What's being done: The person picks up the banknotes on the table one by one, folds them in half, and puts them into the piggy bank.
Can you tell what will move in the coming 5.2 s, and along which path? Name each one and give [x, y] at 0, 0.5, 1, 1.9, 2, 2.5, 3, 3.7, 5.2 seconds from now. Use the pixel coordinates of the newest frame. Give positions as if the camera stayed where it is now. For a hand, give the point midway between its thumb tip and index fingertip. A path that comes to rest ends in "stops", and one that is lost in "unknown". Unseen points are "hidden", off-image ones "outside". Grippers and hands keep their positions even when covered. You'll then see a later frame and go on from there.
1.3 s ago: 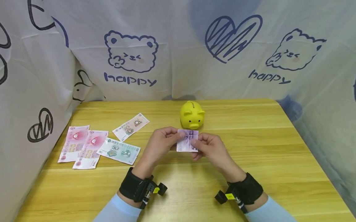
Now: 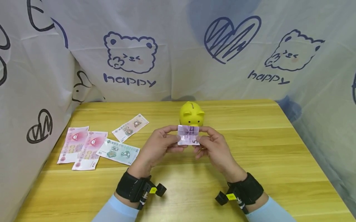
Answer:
right hand: [194, 133] [196, 136] [193, 134] [187, 141] [188, 141] [190, 138] [190, 133] stops

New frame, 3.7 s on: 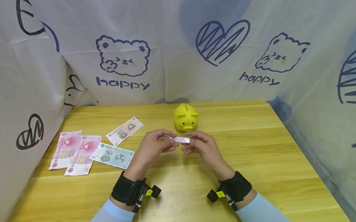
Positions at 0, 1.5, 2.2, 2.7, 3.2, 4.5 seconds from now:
purple 5 banknote: [181, 140] [184, 136] [190, 124] [192, 105] [190, 101] hidden
left hand: [174, 137] [177, 136] [174, 121] [185, 109] [187, 114] [185, 114]
right hand: [185, 137] [187, 135] [192, 119] [192, 100] [188, 97] [185, 107]

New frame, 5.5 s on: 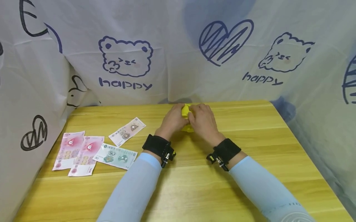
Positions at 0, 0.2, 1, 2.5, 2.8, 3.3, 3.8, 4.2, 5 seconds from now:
green 50 banknote: [115, 157] [115, 157] [115, 157] [171, 151] [173, 151] [175, 150] [182, 154] [183, 158] [178, 144]
left hand: [187, 113] [187, 113] [158, 136] [181, 155] [174, 158] [181, 166] [182, 170] [177, 150] [168, 138]
right hand: [189, 110] [190, 110] [199, 121] [193, 126] [191, 133] [187, 142] [192, 144] [190, 145] [191, 134]

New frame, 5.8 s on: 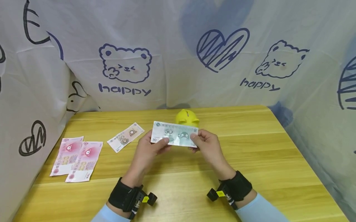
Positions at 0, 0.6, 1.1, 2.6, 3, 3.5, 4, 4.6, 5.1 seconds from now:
green 50 banknote: [175, 134] [178, 147] [178, 140] [177, 156] [171, 148] [176, 141] [177, 140] [177, 145] [177, 147]
left hand: [165, 134] [168, 138] [166, 137] [172, 145] [166, 136] [169, 141] [166, 136] [167, 140] [169, 141]
right hand: [189, 135] [184, 140] [186, 136] [181, 144] [177, 150] [182, 140] [185, 135] [184, 139] [182, 139]

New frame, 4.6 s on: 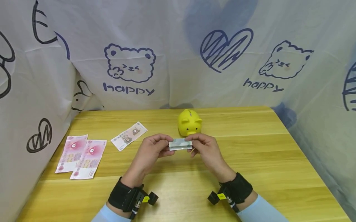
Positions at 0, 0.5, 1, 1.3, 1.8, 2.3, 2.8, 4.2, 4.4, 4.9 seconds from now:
left hand: [170, 140] [172, 140] [177, 144] [172, 140] [174, 139] [173, 138] [171, 136] [179, 145] [179, 146] [177, 144]
right hand: [187, 138] [185, 138] [183, 145] [182, 145] [186, 139] [185, 139] [188, 135] [181, 145] [181, 146] [184, 143]

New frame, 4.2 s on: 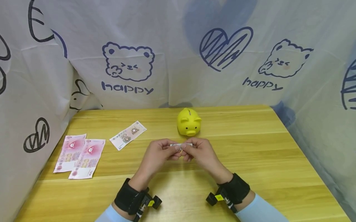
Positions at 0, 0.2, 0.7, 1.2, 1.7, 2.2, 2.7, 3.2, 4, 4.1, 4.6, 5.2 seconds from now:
green 50 banknote: [181, 146] [181, 146] [180, 145] [180, 143] [184, 138] [196, 120] [196, 106] [194, 106] [192, 103] [191, 103] [191, 103] [192, 108]
left hand: [178, 144] [178, 145] [176, 144] [175, 142] [175, 139] [179, 128] [186, 116] stops
right hand: [180, 144] [180, 145] [183, 142] [185, 140] [185, 137] [195, 119] [195, 106] [193, 105] [188, 101] [187, 101] [187, 101] [190, 99]

